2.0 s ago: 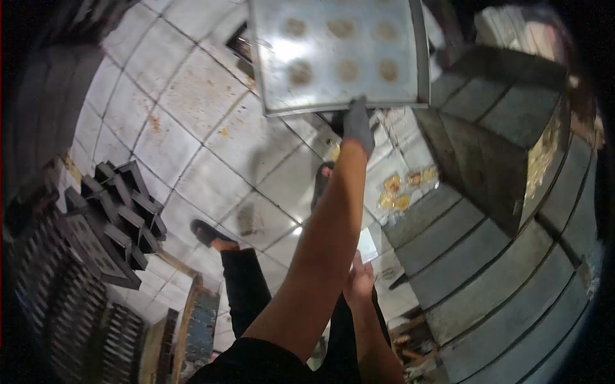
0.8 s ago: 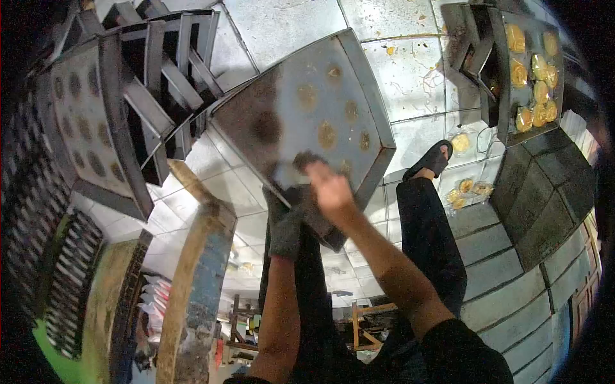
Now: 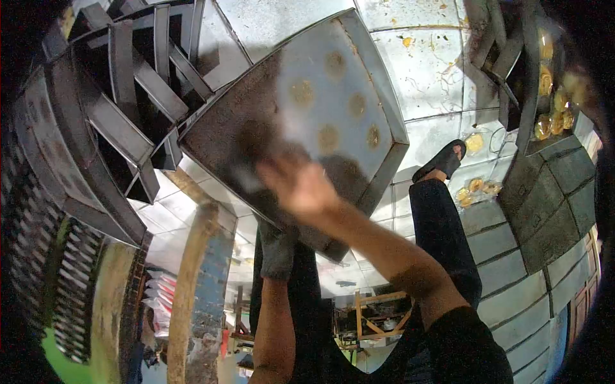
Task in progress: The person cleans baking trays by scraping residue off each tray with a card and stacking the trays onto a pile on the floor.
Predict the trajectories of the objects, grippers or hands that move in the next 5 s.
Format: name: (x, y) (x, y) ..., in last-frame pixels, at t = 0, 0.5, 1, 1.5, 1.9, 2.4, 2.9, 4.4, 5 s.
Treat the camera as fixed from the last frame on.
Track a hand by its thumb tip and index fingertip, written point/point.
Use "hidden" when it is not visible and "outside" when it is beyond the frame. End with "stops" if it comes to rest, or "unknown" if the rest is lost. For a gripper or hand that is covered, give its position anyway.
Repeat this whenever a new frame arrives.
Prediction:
white scraper card: (269, 171) (304, 205) (343, 168) (348, 164) (384, 337) hidden hidden outside outside
metal baking tray with pale spots: (300, 130) (296, 132) (302, 137) (304, 148) (300, 256) hidden hidden (48, 176) (51, 176)
left hand: (296, 225)/(270, 202) (284, 216)/(259, 200) (283, 222)/(267, 199) (280, 221)/(275, 204) (285, 359)/(266, 340) unknown
right hand: (279, 178)/(272, 156) (325, 205)/(316, 194) (357, 174)/(349, 166) (347, 175)/(351, 165) (386, 350)/(394, 320) unknown

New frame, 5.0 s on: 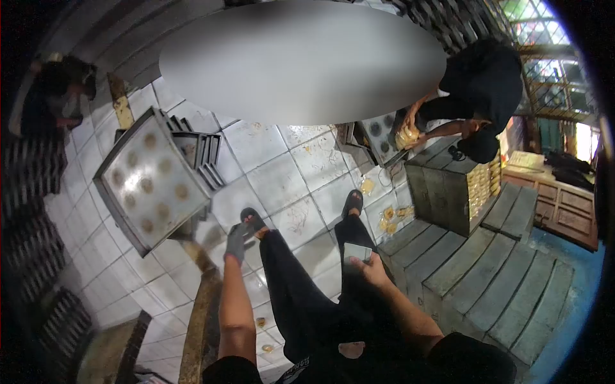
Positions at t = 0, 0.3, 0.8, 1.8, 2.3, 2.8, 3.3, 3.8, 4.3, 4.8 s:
white scraper card: (357, 257) (382, 232) (395, 215) outside hidden (589, 164) hidden hidden (277, 211) (269, 213)
metal baking tray with dark spots: (386, 134) (386, 134) (388, 125) (285, 163) hidden hidden hidden (23, 268) (127, 180) (145, 180)
left hand: (243, 225)/(246, 223) (336, 176)/(332, 174) (376, 142)/(374, 142) (274, 345)/(261, 337) unknown
right hand: (352, 259)/(352, 256) (379, 229)/(378, 227) (395, 213)/(391, 214) (381, 365)/outside unknown

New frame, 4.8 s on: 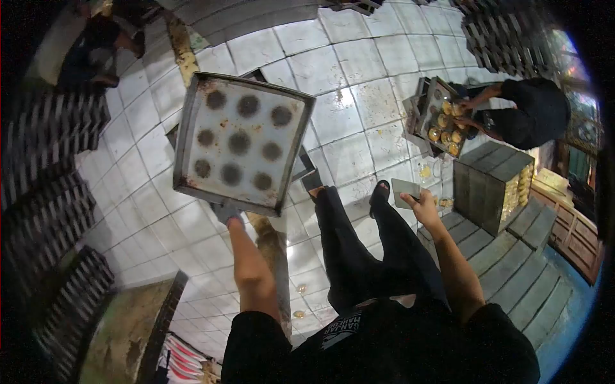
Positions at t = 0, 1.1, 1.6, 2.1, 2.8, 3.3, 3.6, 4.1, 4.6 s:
white scraper card: (406, 194) (470, 205) (459, 214) (444, 226) (338, 196) (323, 180) (326, 184) (326, 183) (329, 187)
metal baking tray with dark spots: (241, 142) (236, 144) (236, 144) (236, 144) (236, 144) (246, 145) (247, 148) (241, 161) (235, 176)
criss-crossed stack of metal trays: (275, 144) (275, 144) (275, 144) (275, 144) (275, 144) (265, 156) (266, 160) (255, 172) (243, 187)
left hand: (230, 198)/(215, 194) (417, 216)/(415, 219) (437, 275)/(432, 272) (353, 309)/(347, 301) (277, 220)/(276, 217) (265, 189)/(261, 186) (265, 192)/(262, 189) (235, 220)/(233, 213) (236, 216)/(233, 215)
right hand: (402, 196)/(402, 193) (470, 205)/(467, 202) (487, 198)/(488, 190) (458, 216)/(442, 215) (316, 194)/(321, 194) (303, 169)/(302, 168) (305, 168)/(305, 169) (299, 168)/(300, 170) (313, 176)/(314, 177)

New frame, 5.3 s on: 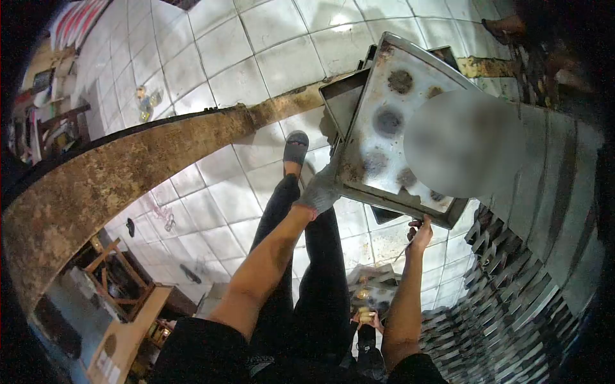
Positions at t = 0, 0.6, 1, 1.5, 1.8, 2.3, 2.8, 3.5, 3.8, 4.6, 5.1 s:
white scraper card: (407, 246) (382, 266) (336, 295) (314, 322) (317, 332) (328, 353) outside outside outside outside outside
metal baking tray with brown spots: (373, 293) (373, 293) (373, 293) (373, 293) (373, 296) (383, 312) outside outside outside outside outside
left hand: (343, 181)/(341, 153) (336, 256)/(337, 241) (321, 302)/(312, 297) (351, 322)/(355, 313) (352, 310)/(351, 307) (378, 328)/(379, 326) outside outside outside outside unknown
right hand: (427, 215)/(418, 219) (404, 252)/(387, 255) (341, 299)/(344, 287) (317, 324)/(318, 318) (319, 334)/(318, 331) (329, 354)/(331, 350) outside outside outside outside outside

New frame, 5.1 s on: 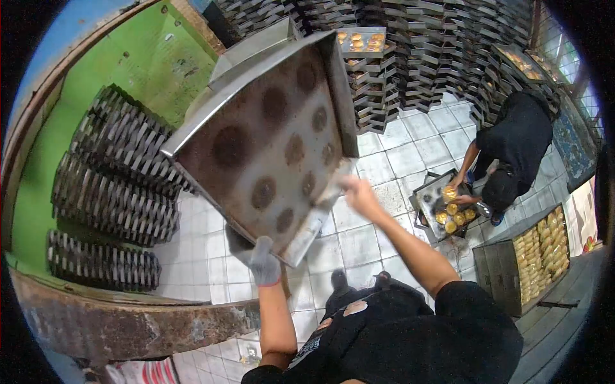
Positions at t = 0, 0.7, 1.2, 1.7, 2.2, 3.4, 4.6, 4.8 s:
white scraper card: (334, 186) (333, 87) (273, 155) (305, 188) (317, 204) (398, 277) (426, 248) (426, 251)
metal baking tray with brown spots: (274, 149) (229, 137) (224, 198) (242, 199) (258, 202) stops
left hand: (264, 236)/(235, 214) (195, 235)/(206, 210) (209, 232)/(214, 232) (239, 223)/(240, 222) (266, 226)/(269, 227) (290, 278)/(290, 279) (393, 239)/(389, 239) (412, 232)/(413, 231)
right hand: (349, 193)/(332, 180) (324, 90)/(323, 83) (269, 158)/(274, 155) (302, 187)/(307, 186) (313, 203)/(319, 204) (394, 277)/(401, 275) (424, 247)/(424, 247) (427, 249)/(427, 249)

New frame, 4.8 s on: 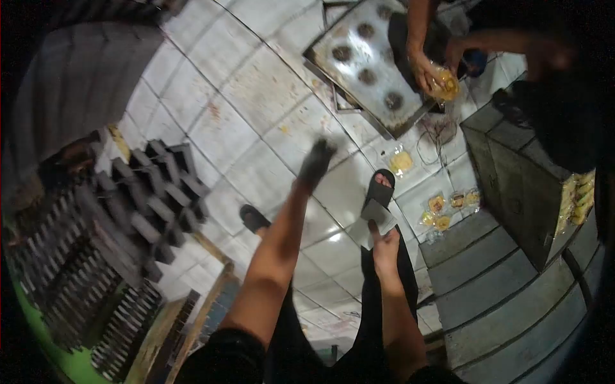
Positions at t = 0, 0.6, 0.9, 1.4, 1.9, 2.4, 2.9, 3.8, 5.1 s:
white scraper card: (371, 226) (359, 228) (249, 229) (237, 206) (236, 215) (208, 198) (247, 162) (279, 193) (202, 300)
metal baking tray with crusty spots: (380, 62) (346, 93) (227, 190) (217, 203) (222, 196) (222, 198) (221, 199) (221, 200) (120, 283)
left hand: (328, 155)/(331, 148) (320, 132)/(320, 128) (239, 236)/(236, 225) (233, 243)/(228, 233) (235, 242)/(232, 236) (235, 243)/(231, 236) (237, 245)/(232, 238) (233, 242)/(226, 237) (156, 310)/(152, 300)
right hand: (371, 224)/(373, 217) (357, 228)/(358, 220) (256, 235)/(258, 229) (239, 217)/(236, 211) (249, 205)/(243, 198) (217, 203)/(213, 198) (247, 168)/(245, 160) (278, 201)/(282, 194) (204, 308)/(207, 296)

